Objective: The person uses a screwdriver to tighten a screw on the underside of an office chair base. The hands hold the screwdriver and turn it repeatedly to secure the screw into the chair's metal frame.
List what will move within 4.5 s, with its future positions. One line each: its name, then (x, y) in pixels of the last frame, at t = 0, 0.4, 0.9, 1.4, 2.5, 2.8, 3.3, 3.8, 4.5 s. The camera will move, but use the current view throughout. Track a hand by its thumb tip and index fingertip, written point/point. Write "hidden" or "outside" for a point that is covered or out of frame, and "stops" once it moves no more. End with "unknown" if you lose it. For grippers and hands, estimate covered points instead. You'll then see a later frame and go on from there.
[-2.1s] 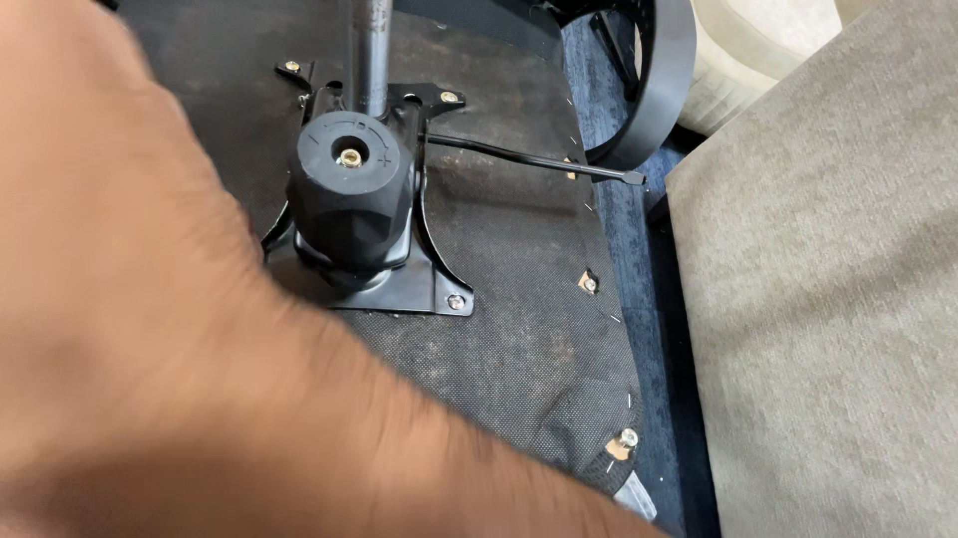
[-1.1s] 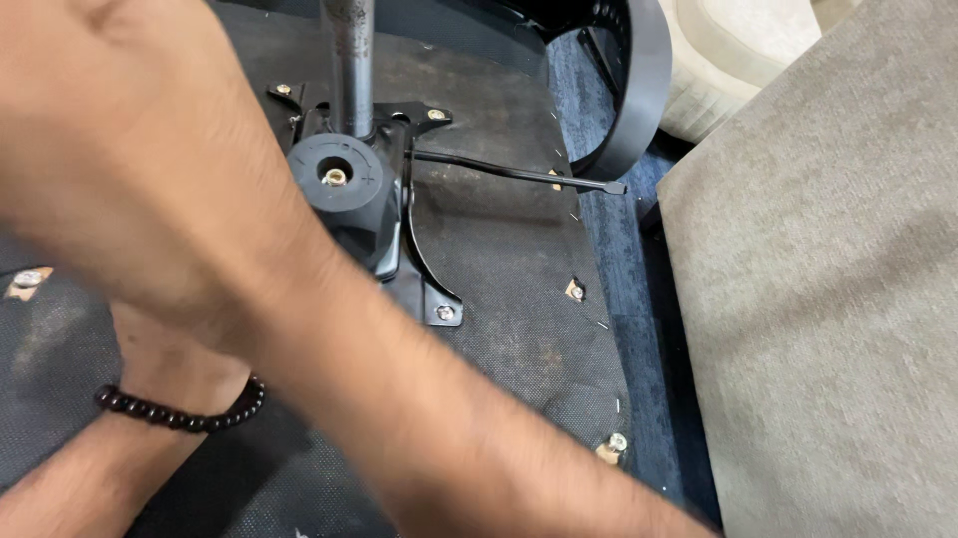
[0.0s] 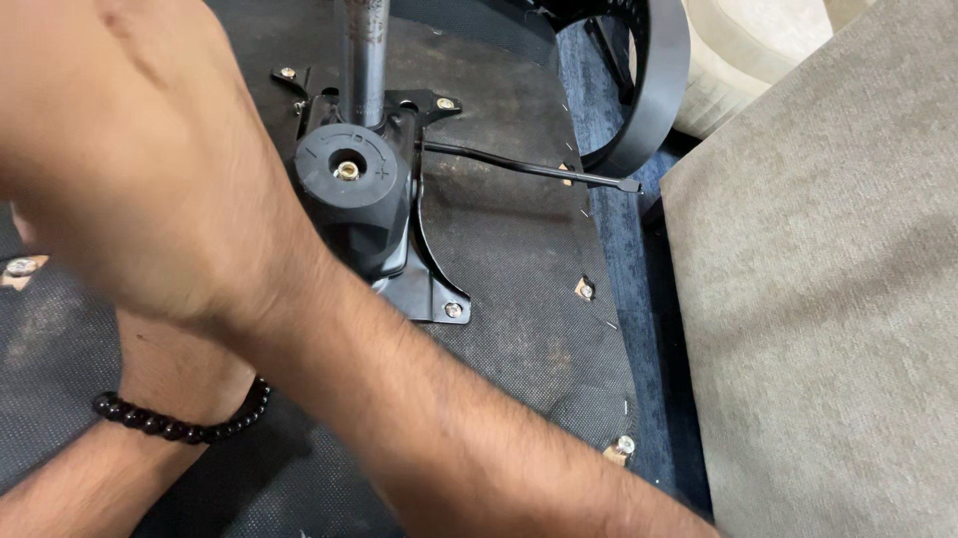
red and black screwdriver: hidden hidden hidden hidden (54, 87) (52, 92) (154, 224) (147, 223) (93, 109)
left hand: (272, 254)/(247, 207) (267, 270)/(250, 244) (267, 273)/(240, 237) (273, 273)/(236, 227) (259, 258)/(239, 238) (264, 242)/(226, 208) (252, 206)/(254, 268) (250, 216)/(249, 268) (243, 229)/(249, 275)
right hand: (16, 81)/outside (84, 143)/(107, 86) (125, 171)/(163, 89) (88, 178)/(159, 110) (108, 166)/(185, 126) (39, 66)/(60, 25) (103, 75)/(84, 40) (114, 114)/(160, 25) (34, 166)/(92, 44)

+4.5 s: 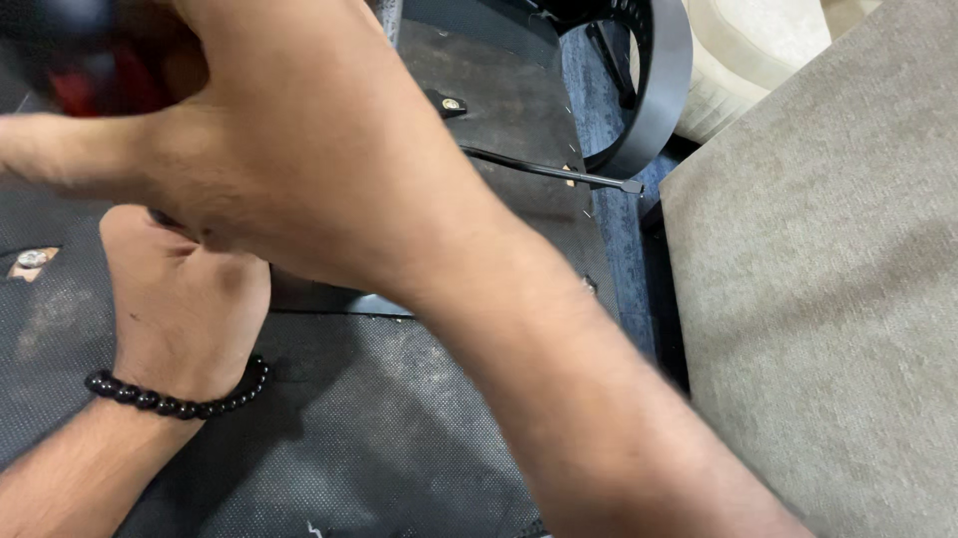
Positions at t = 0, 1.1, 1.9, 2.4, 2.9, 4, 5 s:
red and black screwdriver: (108, 87) (146, 142) (144, 81) (150, 69) (167, 62) (154, 71) (124, 66)
left hand: (251, 218)/(256, 265) (278, 186)/(274, 248) (275, 190)/(268, 236) (258, 190)/(269, 236) (278, 187)/(279, 237) (280, 193)/(271, 215) (288, 206)/(274, 240)
right hand: (50, 140)/(113, 17) (101, 98)/(224, 140) (79, 120)/(194, 160) (88, 105)/(196, 147) (88, 108)/(186, 144) (86, 96)/(177, 130) (96, 85)/(166, 110)

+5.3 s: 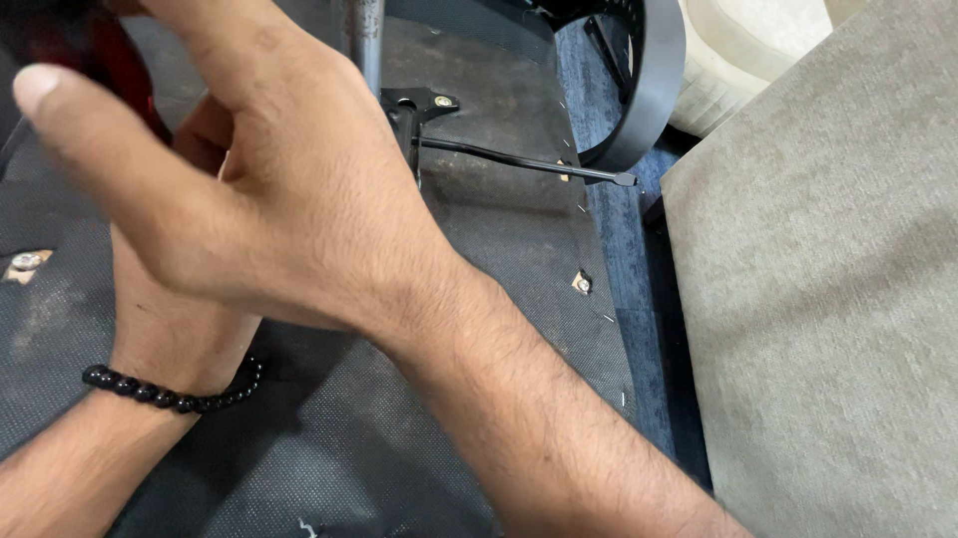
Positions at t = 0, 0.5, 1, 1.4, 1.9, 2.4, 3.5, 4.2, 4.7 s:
red and black screwdriver: (120, 78) (111, 61) (142, 66) (138, 76) (165, 94) (164, 102) (127, 187) (125, 116) (107, 132)
left hand: (281, 208)/(267, 234) (280, 204)/(267, 225) (279, 205)/(270, 230) (279, 210)/(264, 202) (274, 204)/(269, 227) (284, 220)/(269, 225) (264, 212)/(277, 255) (270, 225)/(269, 270) (253, 229)/(236, 252)
right hand: (70, 85)/(139, 104) (83, 85)/(142, 103) (82, 77)/(135, 94) (77, 85)/(124, 69) (134, 89)/(194, 77) (164, 130)/(234, 105) (37, 80)/(120, 30) outside/(104, 144) outside/(90, 181)

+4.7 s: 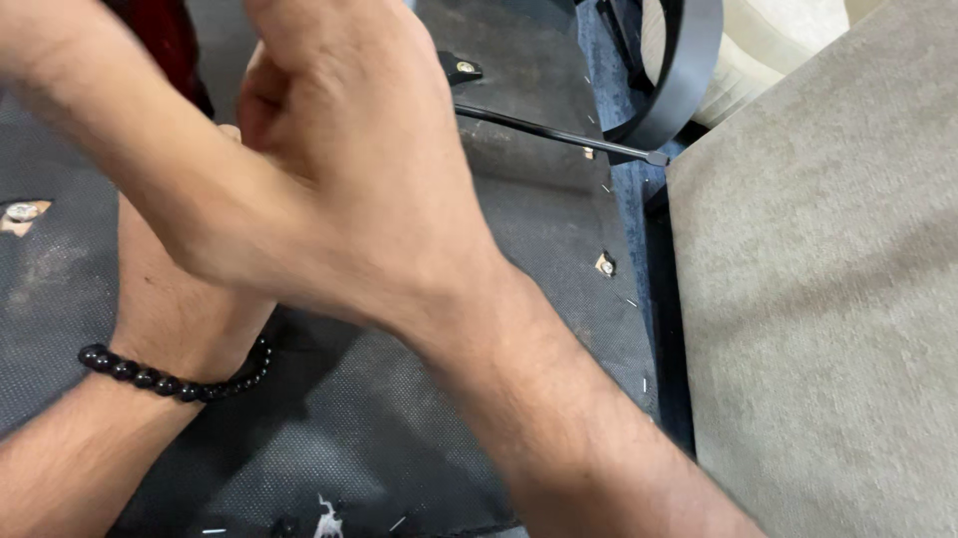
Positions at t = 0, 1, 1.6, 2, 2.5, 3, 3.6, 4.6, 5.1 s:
red and black screwdriver: (168, 48) (202, 51) (195, 25) (173, 144) (184, 140) (218, 30) (213, 31) (217, 27) (195, 13)
left hand: (292, 179)/(272, 201) (289, 183)/(278, 213) (275, 154)/(277, 186) (280, 163)/(278, 219) (295, 161)/(284, 226) (304, 154)/(301, 208) (307, 159)/(299, 182) (310, 168)/(296, 194) (299, 166)/(288, 199)
right hand: (54, 94)/(162, 90) (56, 105)/(165, 88) (90, 106)/(179, 78) (102, 102)/(188, 75) (112, 99)/(193, 63) (107, 106)/(191, 65) (102, 125)/(185, 74) (95, 127)/(174, 69) (83, 136)/(163, 66)

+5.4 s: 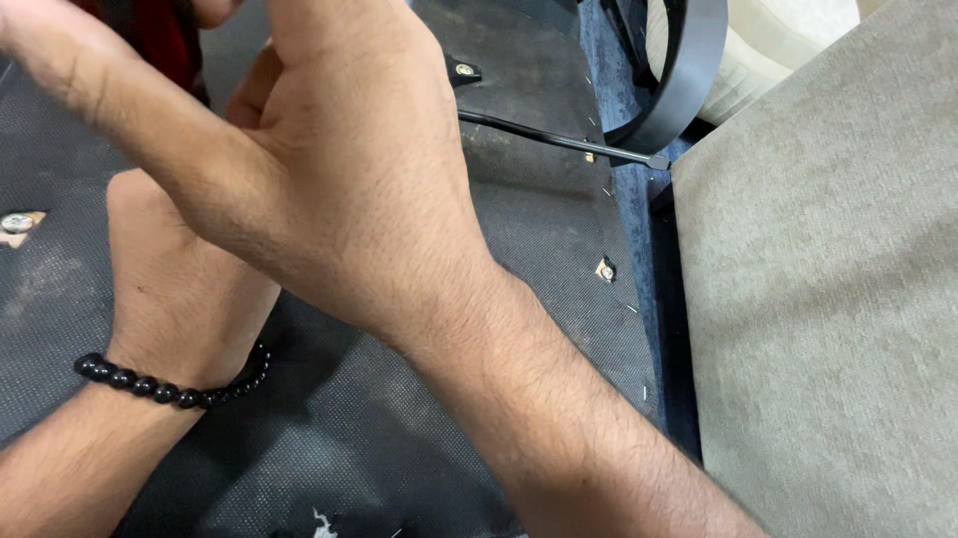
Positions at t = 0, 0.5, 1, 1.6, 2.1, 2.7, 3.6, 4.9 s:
red and black screwdriver: (165, 45) (194, 20) (177, 33) (179, 33) (138, 35) (180, 20) (115, 35) (159, 49)
left hand: (293, 172)/(280, 232) (282, 163)/(283, 217) (286, 173)/(273, 222) (285, 173)/(279, 232) (263, 182)/(257, 225) (276, 244)/(257, 195) (235, 253)/(226, 217) (262, 249)/(235, 232)
right hand: (47, 142)/(133, 68) (49, 133)/(139, 53) (28, 142)/(119, 53) (44, 133)/(126, 40) (25, 149)/(109, 39) (62, 126)/(140, 20) (66, 122)/(150, 28) (186, 208)/(257, 116)

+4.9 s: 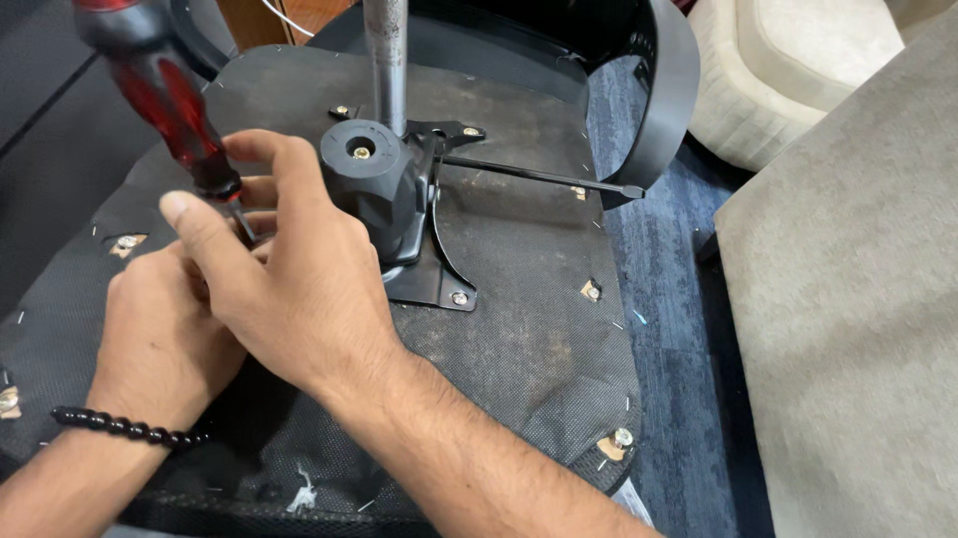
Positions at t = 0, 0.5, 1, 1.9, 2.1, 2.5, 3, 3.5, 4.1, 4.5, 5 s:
red and black screwdriver: (183, 123) (197, 140) (217, 138) (237, 154) (244, 149) (217, 143) (235, 141) (242, 137) (229, 143) (236, 149) (196, 157)
left hand: (268, 265)/(252, 255) (245, 259)/(255, 256) (254, 245)/(252, 256) (265, 249)/(261, 240) (266, 246)/(255, 257) (252, 264)/(249, 270) stops
right hand: (177, 213)/(242, 158) (186, 221)/(229, 180) (232, 227)/(232, 209) (225, 230)/(241, 221) (235, 233)/(245, 213) (231, 234)/(240, 209) (232, 244)/(245, 225) (212, 235)/(228, 224) (204, 230)/(230, 214) (211, 228)/(238, 212) (212, 234)/(246, 211)

